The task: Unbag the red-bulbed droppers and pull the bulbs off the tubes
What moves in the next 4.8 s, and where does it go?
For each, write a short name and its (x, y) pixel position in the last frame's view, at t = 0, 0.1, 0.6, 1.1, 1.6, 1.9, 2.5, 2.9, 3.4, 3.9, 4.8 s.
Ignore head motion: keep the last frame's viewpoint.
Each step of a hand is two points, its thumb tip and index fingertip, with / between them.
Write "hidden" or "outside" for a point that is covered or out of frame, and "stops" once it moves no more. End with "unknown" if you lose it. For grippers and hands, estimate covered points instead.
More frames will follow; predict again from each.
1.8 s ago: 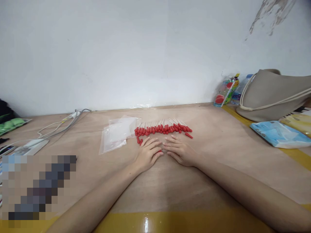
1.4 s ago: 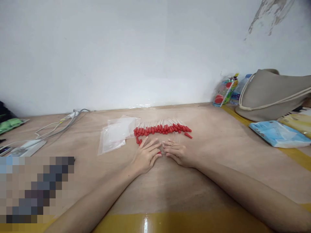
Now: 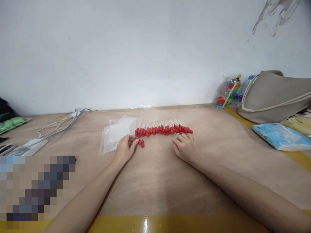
red rubber dropper bulb: hidden hidden (154, 132) (157, 136) (160, 153) (160, 154) (160, 157) (160, 158) (132, 136) (135, 139) (131, 140)
clear dropper tube: hidden hidden hidden (165, 129) (169, 152) (168, 154) (168, 156) (169, 159) (176, 139) (175, 141) hidden
left hand: (138, 140)/(134, 139) (138, 139)/(135, 138) (160, 131)/(157, 129) (155, 139)/(156, 137) (154, 153)/(157, 152) (162, 157)/(164, 149) (162, 158)/(163, 157) (161, 160)/(162, 159) (132, 139)/(134, 135) (135, 139)/(133, 140) (142, 129)/(141, 130)
right hand: (175, 143)/(174, 144) (173, 143)/(174, 144) (170, 148)/(172, 145) (176, 143)/(177, 129) (170, 154)/(164, 147) (168, 155)/(162, 151) (168, 158)/(163, 154) (170, 160)/(164, 156) (178, 139)/(173, 134) (175, 140)/(173, 142) (170, 146)/(172, 142)

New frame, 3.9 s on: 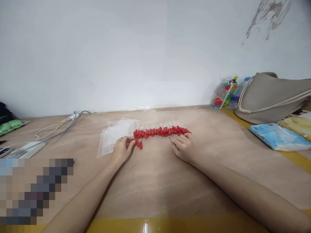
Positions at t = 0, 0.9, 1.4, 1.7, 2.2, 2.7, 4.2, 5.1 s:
red rubber dropper bulb: hidden (137, 133) (157, 151) (157, 153) (159, 155) (159, 159) hidden hidden
clear dropper tube: hidden (138, 126) (167, 152) (166, 153) (166, 155) (166, 159) (180, 146) hidden
red rubber dropper bulb: hidden hidden hidden hidden hidden hidden (135, 133) (157, 151)
clear dropper tube: hidden hidden hidden hidden hidden hidden (138, 126) (166, 152)
left hand: (134, 141)/(132, 142) (140, 131)/(139, 132) (152, 154)/(155, 154) (159, 157)/(160, 146) (161, 157)/(162, 156) (160, 160)/(160, 160) (138, 130)/(134, 132) (154, 152)/(153, 153)
right hand: (174, 142)/(171, 143) (168, 147)/(170, 144) (167, 156)/(162, 145) (166, 156)/(163, 152) (165, 156)/(162, 157) (169, 161)/(165, 159) (183, 143)/(181, 143) (166, 154)/(162, 146)

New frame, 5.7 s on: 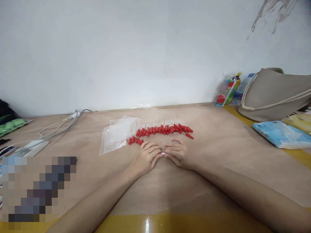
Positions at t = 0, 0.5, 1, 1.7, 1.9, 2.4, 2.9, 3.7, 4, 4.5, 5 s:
red rubber dropper bulb: (160, 153) (152, 152) (131, 136) hidden hidden hidden hidden hidden hidden hidden hidden
clear dropper tube: (167, 154) (171, 151) (179, 137) hidden hidden hidden hidden hidden hidden hidden hidden
red rubber dropper bulb: hidden hidden hidden (139, 132) (138, 130) (153, 145) (158, 151) (159, 155) (130, 134) (131, 136) hidden
clear dropper tube: hidden hidden hidden hidden (142, 125) (163, 143) (166, 151) (168, 155) (182, 135) (185, 140) hidden
left hand: (162, 155)/(163, 152) (153, 154)/(155, 153) (131, 137)/(131, 135) (144, 130)/(141, 132) (140, 129)/(139, 131) (149, 148)/(151, 145) (160, 156)/(162, 147) (158, 155)/(159, 155) (131, 136)/(133, 132) (134, 134)/(133, 134) (141, 131)/(137, 132)
right hand: (167, 155)/(163, 153) (174, 152)/(170, 151) (183, 139)/(180, 137) (175, 145)/(177, 142) (176, 142)/(177, 137) (177, 142)/(176, 133) (167, 152)/(165, 150) (172, 155)/(166, 154) (185, 137)/(183, 133) (187, 138)/(186, 138) (186, 142)/(182, 139)

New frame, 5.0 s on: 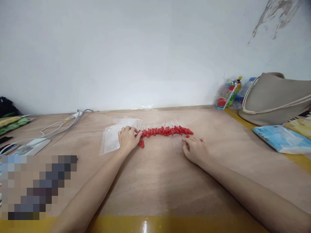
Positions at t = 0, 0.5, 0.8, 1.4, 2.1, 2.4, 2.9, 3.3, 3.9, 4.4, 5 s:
red rubber dropper bulb: (138, 133) (137, 133) (134, 131) (157, 152) (160, 155) (160, 157) (159, 160) (146, 146) (131, 133) hidden hidden
clear dropper tube: hidden hidden (142, 125) (167, 153) (167, 156) (168, 158) (167, 160) (170, 148) (169, 141) hidden hidden
left hand: (141, 132)/(137, 133) (138, 131)/(136, 134) (136, 130)/(135, 131) (153, 154)/(154, 154) (161, 157)/(164, 157) (161, 159)/(164, 160) (160, 161)/(161, 163) (146, 147)/(149, 146) (134, 132)/(131, 132) (144, 130)/(140, 133) (143, 130)/(140, 132)
right hand: (187, 144)/(183, 141) (183, 143)/(182, 143) (183, 141)/(181, 136) (165, 155)/(162, 150) (167, 157)/(161, 157) (167, 160)/(162, 158) (171, 162)/(163, 159) (174, 151)/(168, 147) (170, 143)/(169, 143) (160, 151)/(167, 146) (169, 149)/(171, 149)

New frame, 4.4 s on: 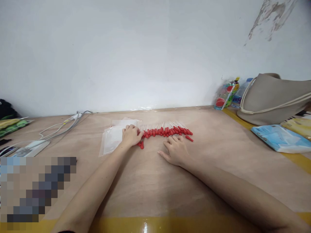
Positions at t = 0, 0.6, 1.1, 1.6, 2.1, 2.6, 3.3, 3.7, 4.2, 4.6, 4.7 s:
red rubber dropper bulb: (139, 133) (140, 133) (139, 131) (157, 151) (159, 154) (159, 156) (133, 135) (129, 135) hidden hidden hidden
clear dropper tube: hidden hidden (145, 125) (166, 152) (165, 154) (166, 157) (170, 143) (167, 142) hidden hidden hidden
left hand: (143, 131)/(139, 134) (142, 131)/(139, 133) (141, 133)/(141, 134) (155, 154)/(156, 154) (160, 155)/(162, 152) (159, 159)/(163, 156) (135, 137)/(138, 133) (132, 134)/(130, 134) (141, 132)/(137, 135) (137, 131)/(134, 134) (137, 131)/(134, 133)
right hand: (160, 151)/(166, 147) (169, 149)/(170, 149) (171, 146)/(170, 137) (165, 153)/(162, 148) (163, 155)/(158, 151) (165, 159)/(159, 155) (172, 145)/(166, 142) (166, 143)/(166, 145) (158, 149)/(164, 147) (164, 149)/(167, 146) (167, 149)/(168, 147)

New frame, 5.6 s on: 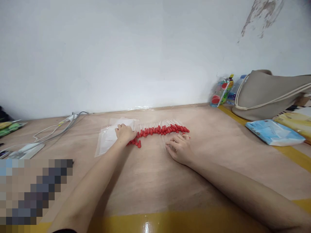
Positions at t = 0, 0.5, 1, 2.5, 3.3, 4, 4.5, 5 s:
red rubber dropper bulb: (133, 134) (152, 148) (156, 152) (151, 154) (128, 135) hidden hidden hidden
clear dropper tube: hidden (161, 146) (164, 151) (165, 152) (181, 140) hidden hidden hidden
red-bulbed clear dropper: hidden hidden (138, 133) (138, 133) (138, 133) (137, 133) (133, 125) (157, 153)
left hand: (136, 131)/(131, 133) (151, 149)/(150, 150) (158, 154)/(160, 149) (151, 155)/(154, 156) (130, 136)/(128, 134) (139, 132)/(134, 135) (133, 125)/(132, 128) (151, 156)/(152, 154)
right hand: (168, 145)/(167, 145) (165, 148)/(164, 135) (163, 152)/(159, 149) (171, 153)/(164, 152) (182, 139)/(181, 140) (179, 140)/(180, 136) (181, 138)/(181, 133) (165, 157)/(160, 146)

